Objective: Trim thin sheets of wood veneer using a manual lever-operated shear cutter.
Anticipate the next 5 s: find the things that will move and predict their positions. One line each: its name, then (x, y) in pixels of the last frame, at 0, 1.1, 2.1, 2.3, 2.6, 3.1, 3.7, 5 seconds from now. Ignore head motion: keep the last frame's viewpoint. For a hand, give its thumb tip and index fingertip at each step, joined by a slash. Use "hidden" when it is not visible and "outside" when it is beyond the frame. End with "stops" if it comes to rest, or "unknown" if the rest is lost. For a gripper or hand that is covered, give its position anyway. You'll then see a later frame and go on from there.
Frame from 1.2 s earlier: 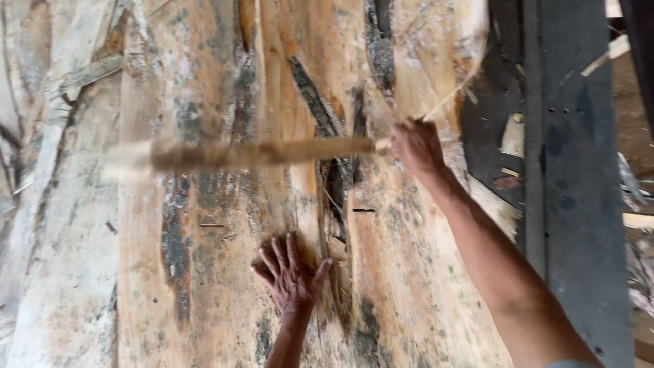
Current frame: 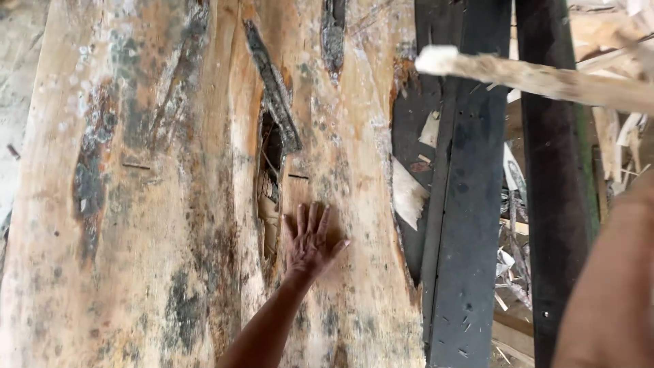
large mottled veneer sheet: (235, 169) (235, 169) (235, 169) (235, 169) (235, 169) (235, 169) (268, 148) (258, 188)
dark bark strip: (273, 87) (272, 45) hidden hidden hidden hidden hidden hidden
pale pointed veneer scrap: (408, 194) (408, 194) (408, 194) (405, 200) (414, 204) outside hidden hidden
left hand: (348, 240)/(324, 204) (334, 230)/(316, 192) (338, 243)/(317, 206) (356, 359)/(349, 307) outside/(351, 353) outside/(317, 355) outside/(208, 362) outside
right hand: (601, 134)/(636, 121) (296, 105)/(298, 104) (398, 203)/(419, 172) (402, 207)/(421, 175) (412, 205)/(427, 185) (633, 262)/(615, 252) (420, 359)/(443, 358) outside

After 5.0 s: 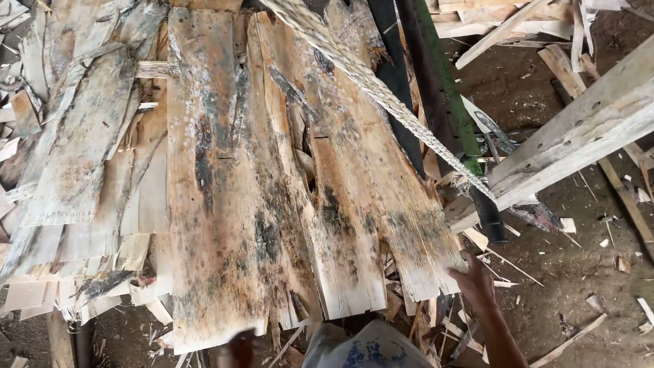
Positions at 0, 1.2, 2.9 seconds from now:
large mottled veneer sheet: (281, 174) (323, 197) (360, 162)
left hand: (259, 340)/(240, 330) (225, 241)/(223, 234) (260, 270)/(258, 259)
right hand: (449, 268)/(466, 252) (493, 246)/(507, 248) (546, 279)/(549, 261)

